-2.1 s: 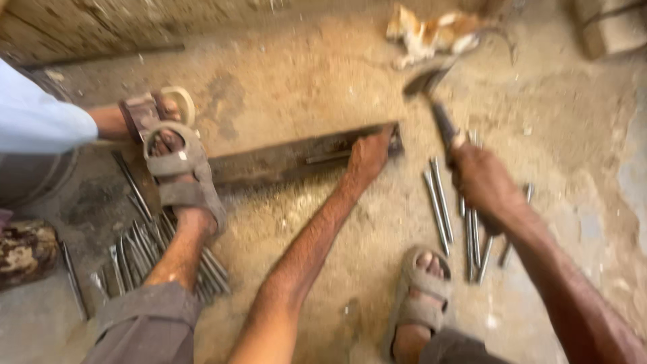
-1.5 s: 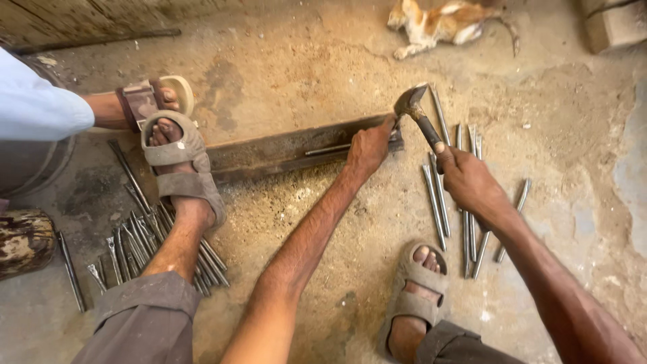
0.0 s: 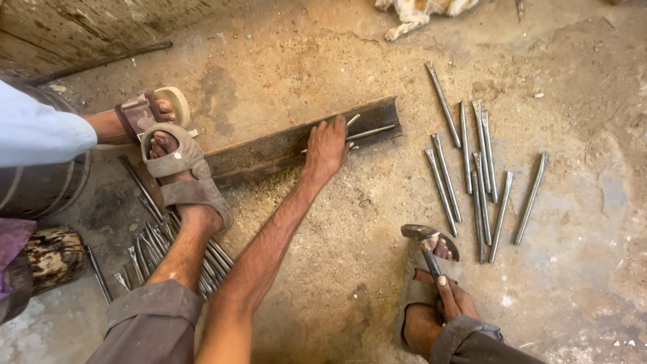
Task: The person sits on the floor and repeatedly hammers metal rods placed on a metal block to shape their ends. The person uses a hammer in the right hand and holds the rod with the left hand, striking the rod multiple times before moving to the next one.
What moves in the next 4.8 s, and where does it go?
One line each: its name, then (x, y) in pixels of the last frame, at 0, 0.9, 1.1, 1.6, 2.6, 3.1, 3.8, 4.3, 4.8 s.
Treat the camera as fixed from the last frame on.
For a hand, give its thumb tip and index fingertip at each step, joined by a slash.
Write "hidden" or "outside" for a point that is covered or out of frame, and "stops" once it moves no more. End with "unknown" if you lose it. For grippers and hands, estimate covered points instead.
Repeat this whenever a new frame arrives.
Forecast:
hammer: (431, 261) (457, 180) (451, 178) (439, 180) (424, 230) (424, 224) stops
short metal punch: (351, 121) hidden hidden (351, 132) (362, 132) (357, 129) (356, 127) (354, 123) (356, 129)
steel rod with flattened end: (447, 178) (447, 178) (441, 180) (415, 172) (348, 130) (345, 135) stops
left hand: (347, 144)/(339, 122) (215, 184)/(199, 178) (192, 190)/(177, 187) (366, 167)/(343, 143) (339, 138)/(349, 124) (336, 136)/(347, 118) (342, 134)/(346, 117) (349, 135)/(346, 126) (343, 130)/(346, 116)
right hand: (442, 280)/(431, 283) (453, 210)/(467, 205) (450, 205)/(466, 202) (419, 208)/(417, 206) (415, 254)/(424, 250) (414, 250)/(423, 252) stops

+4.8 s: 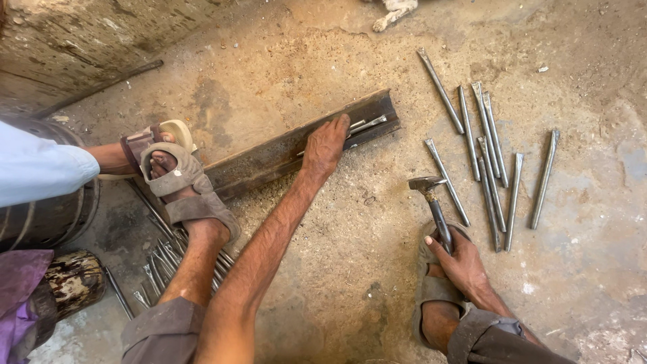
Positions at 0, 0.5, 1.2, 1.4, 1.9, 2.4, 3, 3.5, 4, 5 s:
hammer: (437, 212) (437, 213) (438, 212) (438, 210) (439, 211) (438, 176) (421, 82) (443, 49) (407, 106) (459, 153)
short metal punch: (356, 125) (354, 126) (374, 101) (374, 103) (377, 105) (380, 102) (384, 103) (384, 104) (376, 102) (359, 97)
left hand: (342, 128)/(344, 114) (343, 129)/(342, 115) (374, 109)/(377, 101) (371, 110)/(373, 94) (374, 113)/(375, 99) (375, 111)/(368, 85) (373, 113)/(377, 91) (374, 110)/(379, 89) (370, 114)/(377, 89) (360, 107)/(362, 101)
right hand: (428, 241)/(438, 242) (428, 241)/(437, 242) (429, 239)/(439, 240) (430, 238)/(440, 241) (432, 238)/(442, 239) (451, 199)/(440, 205) (440, 114)/(437, 136) (449, 106)/(446, 133) (438, 106)/(437, 134) (475, 181)/(468, 206)

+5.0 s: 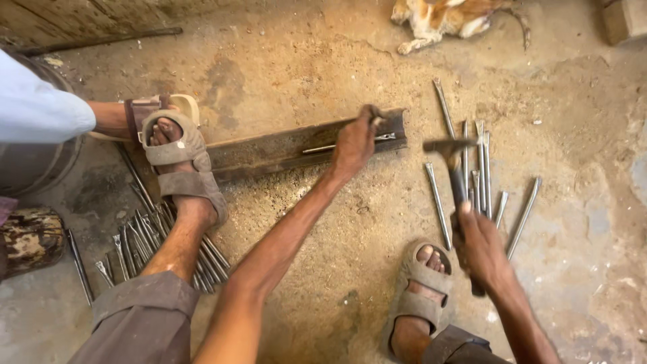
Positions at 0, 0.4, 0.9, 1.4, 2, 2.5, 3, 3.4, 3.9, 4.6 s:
hammer: (457, 186) (405, 271) (407, 268) (423, 242) (444, 205) (443, 180) (434, 225) (418, 242) stops
short metal punch: (374, 114) (349, 136) (356, 135) (119, 170) (63, 211) (405, 145) (378, 131) (373, 140) (370, 142) (365, 127)
steel rod with flattened end: (349, 145) (350, 145) (351, 146) (150, 176) hidden hidden hidden hidden hidden hidden
steel rod with flattened end: (439, 206) (439, 206) (439, 206) (439, 206) (431, 201) (418, 181) (360, 138) (352, 140) stops
left hand: (373, 124)/(376, 119) (348, 155)/(340, 134) (338, 145)/(343, 134) (146, 196)/(126, 182) (122, 198)/(104, 199) (417, 176)/(395, 159) (359, 137)/(367, 126) (350, 142)/(361, 131) (350, 143)/(361, 131) (352, 137)/(354, 118)
right hand: (467, 214)/(455, 236) (420, 289)/(422, 286) (419, 282)/(420, 282) (423, 267)/(432, 261) (437, 233)/(449, 231) (421, 208)/(419, 213) (419, 246)/(424, 249) (407, 263)/(417, 263) stops

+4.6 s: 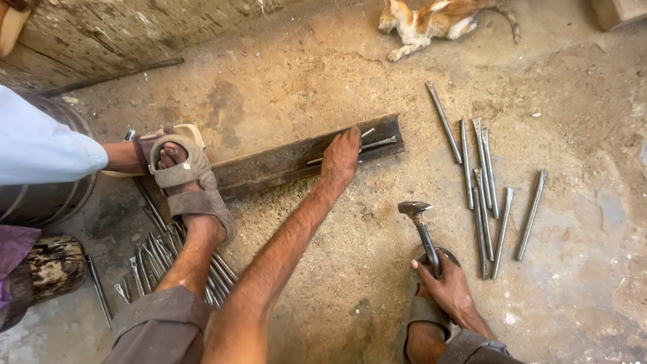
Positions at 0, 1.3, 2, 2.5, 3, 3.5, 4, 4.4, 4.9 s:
hammer: (426, 239) (432, 238) (429, 236) (428, 233) (458, 117) (478, 101) (425, 132) (432, 123) (462, 120)
short metal punch: (365, 133) (388, 123) (383, 123) (390, 126) (394, 127) (394, 125) (395, 123) (395, 122) (379, 119)
left hand: (353, 144)/(353, 126) (391, 131)/(386, 117) (382, 132)/(378, 115) (386, 133)/(383, 118) (385, 132)/(390, 114) stops
right hand: (415, 264)/(425, 265) (422, 259)/(430, 263) (430, 252)/(430, 258) (434, 250)/(429, 260) (470, 158)/(455, 177) (466, 138)/(458, 160) (454, 148)/(451, 176) (443, 146)/(444, 175) (451, 143)/(451, 162)

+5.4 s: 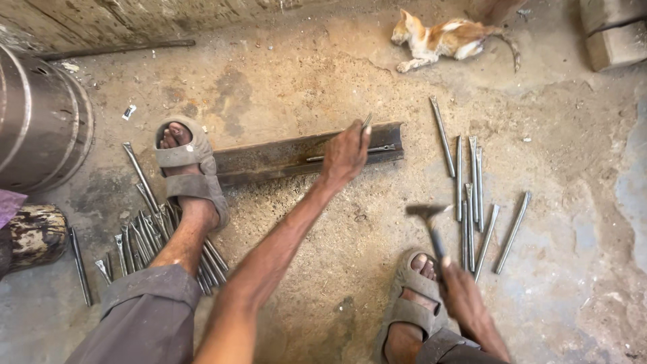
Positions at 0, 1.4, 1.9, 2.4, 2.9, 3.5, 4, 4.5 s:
hammer: (437, 243) (417, 281) (473, 249) (469, 242) (481, 253) (429, 224) (418, 257) (422, 255)
short metal punch: (366, 122) (175, 128) (128, 215) (239, 218) (380, 221) (386, 202) (329, 152) (324, 159)
steel rod with flattened end: (351, 154) (184, 143) hidden hidden hidden hidden hidden hidden
steel rod with flattened end: (465, 244) (465, 244) (465, 244) (457, 247) (455, 248) (404, 228) (355, 146) (349, 155)
left hand: (368, 138)/(364, 132) (177, 161)/(165, 150) (164, 217)/(142, 224) (279, 173)/(280, 159) (379, 237)/(357, 233) (406, 215)/(396, 220) (347, 148)/(346, 161) (337, 158)/(336, 173)
right hand: (445, 265)/(438, 276) (418, 298)/(423, 295) (456, 266)/(475, 272) (452, 267)/(466, 272) (454, 267)/(457, 273) (413, 250)/(414, 255) (408, 276)/(415, 270) (410, 276)/(413, 275)

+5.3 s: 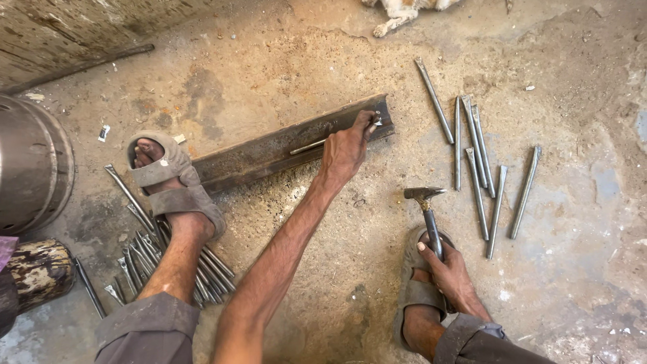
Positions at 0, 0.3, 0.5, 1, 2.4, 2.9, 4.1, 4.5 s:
hammer: (432, 225) (431, 225) (431, 223) (431, 222) (428, 128) (465, 123) (460, 169) (416, 247)
short metal punch: (375, 117) (372, 110) (371, 114) (372, 113) (378, 113) (380, 113) (363, 104) (337, 130)
left hand: (368, 126)/(370, 114) (370, 120)/(366, 95) (367, 123)/(368, 97) (367, 124)/(367, 96) (365, 121)/(375, 94) (365, 124)/(376, 97) (359, 110)/(364, 105) (337, 141)/(327, 129)
right hand: (422, 248)/(428, 247) (423, 248)/(426, 248) (424, 247)/(428, 247) (424, 245)/(426, 252) (441, 165)/(430, 182) (451, 158)/(441, 164) (466, 201)/(450, 218) (432, 263)/(435, 255)

